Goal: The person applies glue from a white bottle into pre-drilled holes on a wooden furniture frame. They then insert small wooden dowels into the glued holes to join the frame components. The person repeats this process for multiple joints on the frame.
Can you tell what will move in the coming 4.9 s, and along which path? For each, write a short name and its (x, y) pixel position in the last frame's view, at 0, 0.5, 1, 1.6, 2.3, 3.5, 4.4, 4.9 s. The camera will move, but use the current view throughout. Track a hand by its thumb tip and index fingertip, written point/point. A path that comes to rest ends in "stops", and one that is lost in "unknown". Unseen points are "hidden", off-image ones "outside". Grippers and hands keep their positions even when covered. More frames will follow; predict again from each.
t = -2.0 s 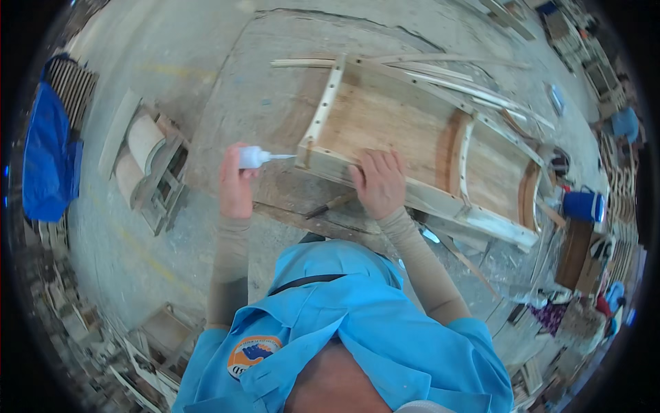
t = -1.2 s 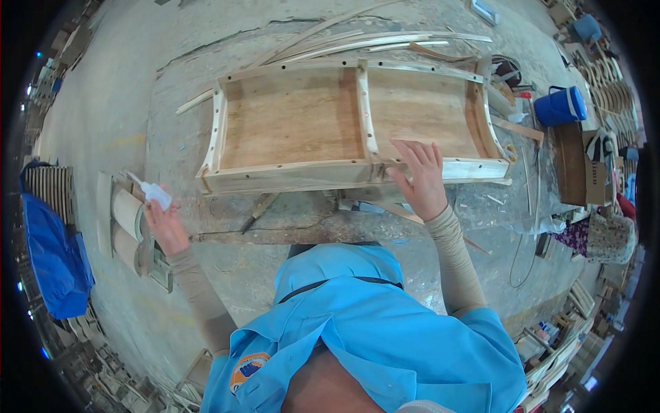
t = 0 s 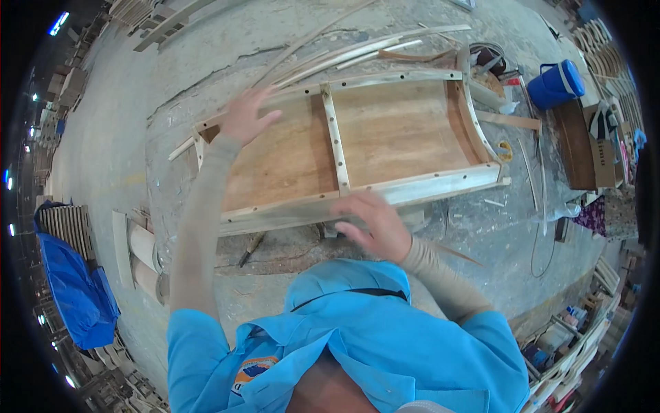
curved wooden furniture frame: (338, 148) (336, 156) (325, 134) (266, 76) (298, 134) (319, 139) (316, 148) (327, 134)
left hand: (277, 114)/(274, 87) (299, 110)/(301, 93) (255, 74)/(262, 47) (185, 65)/(179, 61) (224, 165)/(237, 161) (226, 153)/(230, 118) (201, 128)/(224, 106) (230, 192)/(235, 161)
right hand: (343, 235)/(337, 206) (346, 218)/(329, 219) (331, 245)/(311, 228) (367, 47)/(342, 62) (345, 60)/(349, 79) (475, 195)/(497, 171) (436, 259)/(426, 245) (490, 149)/(479, 139)

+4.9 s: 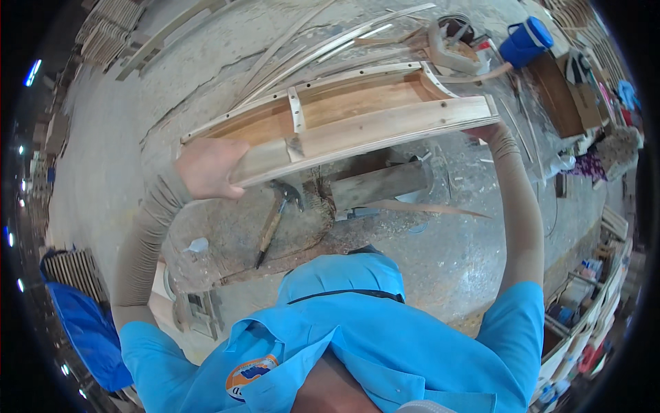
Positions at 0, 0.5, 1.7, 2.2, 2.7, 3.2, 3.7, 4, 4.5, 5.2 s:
curved wooden furniture frame: (315, 124) (311, 148) (297, 147) stops
left hand: (235, 191)/(234, 160) (264, 223)/(262, 194) (246, 256)/(238, 240) (264, 296)/(256, 285) (227, 285)/(216, 278) (213, 239)/(195, 234) (209, 246)/(200, 239) (211, 251)/(202, 242) stops
right hand: (470, 107)/(458, 101) (481, 132)/(474, 126) (461, 48)/(464, 48) (453, 42)/(457, 35) (459, 43)/(458, 43) (423, 176)/(419, 173) (333, 223)/(331, 223) (347, 207)/(347, 207) (350, 200)/(351, 198) (273, 226)/(274, 224)

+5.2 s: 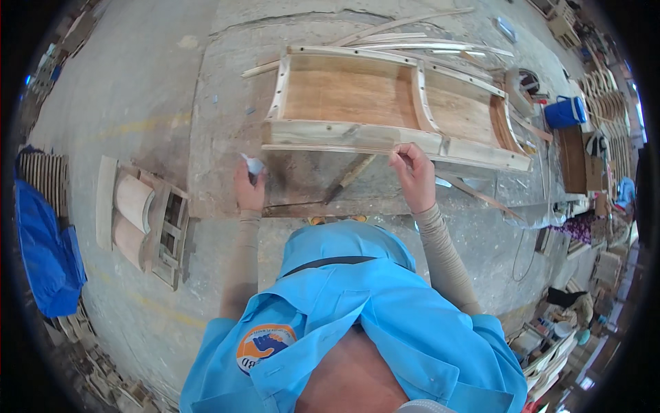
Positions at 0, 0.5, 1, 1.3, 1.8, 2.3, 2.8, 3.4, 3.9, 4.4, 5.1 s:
white glue bottle: (254, 166) (260, 165) (262, 165) (262, 166) (244, 181) (230, 183) (221, 181) (216, 181) (203, 181) (208, 180) (235, 200)
left hand: (264, 171)/(251, 159) (270, 171)/(256, 157) (273, 171)/(260, 156) (274, 171)/(261, 156) (259, 186)/(247, 172) (244, 188)/(230, 171) (237, 185)/(221, 172) (228, 185)/(218, 171) (198, 184)/(199, 173) (199, 182)/(204, 171) (213, 215)/(230, 205)
right hand: (394, 156)/(394, 154) (299, 137)/(300, 133) (284, 142)/(287, 139) (283, 145)/(282, 140) (306, 154)/(276, 139) (315, 154)/(284, 141) (305, 160)/(278, 141) (308, 157)/(284, 137) (303, 159)/(280, 137) (299, 156)/(268, 137) (539, 105)/(539, 106)

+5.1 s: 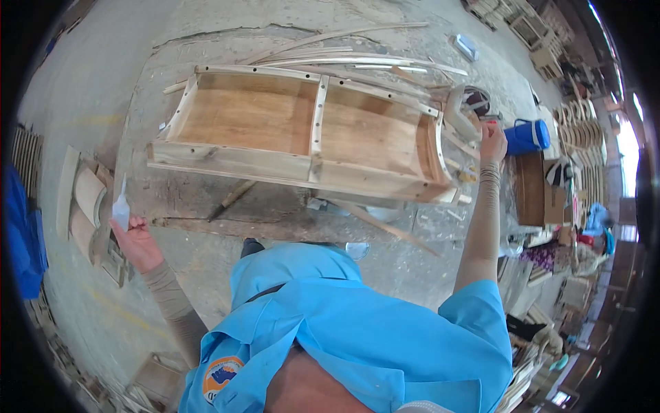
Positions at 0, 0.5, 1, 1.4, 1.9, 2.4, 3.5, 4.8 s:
white glue bottle: (121, 212) (127, 280) (133, 290) (129, 269) (119, 228) (116, 235) (122, 232) (116, 217)
left hand: (110, 221)/(124, 214) (122, 295)/(123, 277) (127, 302)/(134, 288) (124, 287)/(133, 277) (110, 239)/(116, 226) (107, 241)/(113, 229) (114, 237)/(120, 227) (110, 221)/(113, 212)
right hand: (482, 125)/(483, 127) (461, 111)/(458, 102) (450, 118)/(453, 120) (457, 124)/(459, 124) (405, 108)/(401, 110) (176, 157)/(178, 153) (197, 165)/(172, 157) (185, 177)/(166, 162)

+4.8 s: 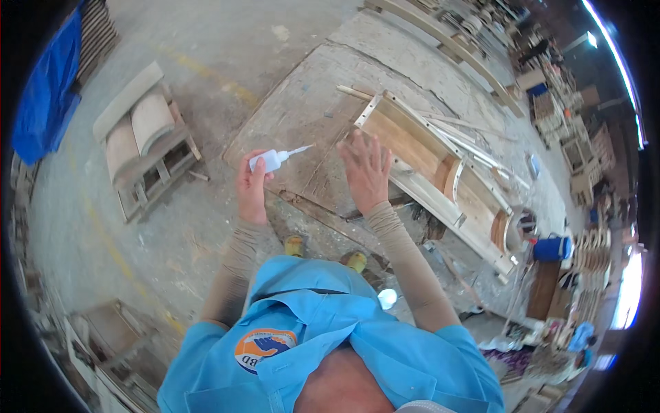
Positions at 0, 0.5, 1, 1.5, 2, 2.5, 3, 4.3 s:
white glue bottle: (269, 161) (298, 141) (307, 142) (317, 145) (310, 142) (304, 139) stops
left hand: (262, 159)/(265, 153) (294, 140)/(293, 133) (306, 139)/(304, 134) (316, 142)/(312, 136) (310, 138)/(306, 133) (303, 136)/(298, 131) stops
right hand: (351, 172)/(345, 149) (405, 208)/(414, 193) (402, 220)/(422, 190) (402, 216)/(422, 185) (401, 214)/(419, 184) stops

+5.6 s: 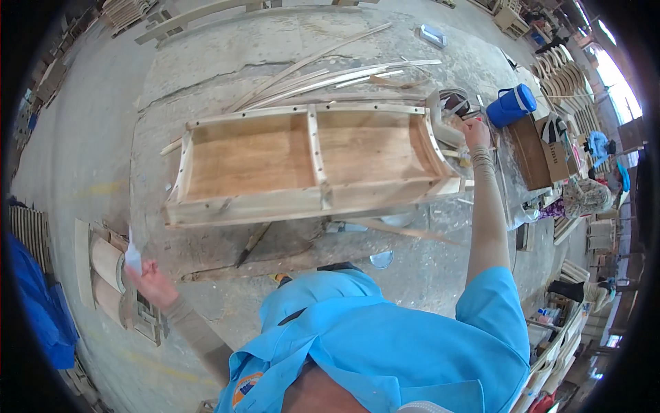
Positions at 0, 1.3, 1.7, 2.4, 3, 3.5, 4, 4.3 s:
white glue bottle: (133, 258) (134, 266) (134, 299) (135, 291) stops
left hand: (127, 270)/(133, 260) (128, 278)/(131, 266) (130, 308)/(130, 298) (130, 298)/(131, 288) stops
right hand: (462, 124)/(462, 125) (315, 128)/(314, 128) (185, 194)/(186, 188) (200, 216)/(180, 203) (201, 230)/(179, 205) (200, 233)/(178, 209) (198, 228)/(184, 210) (191, 224)/(177, 207)

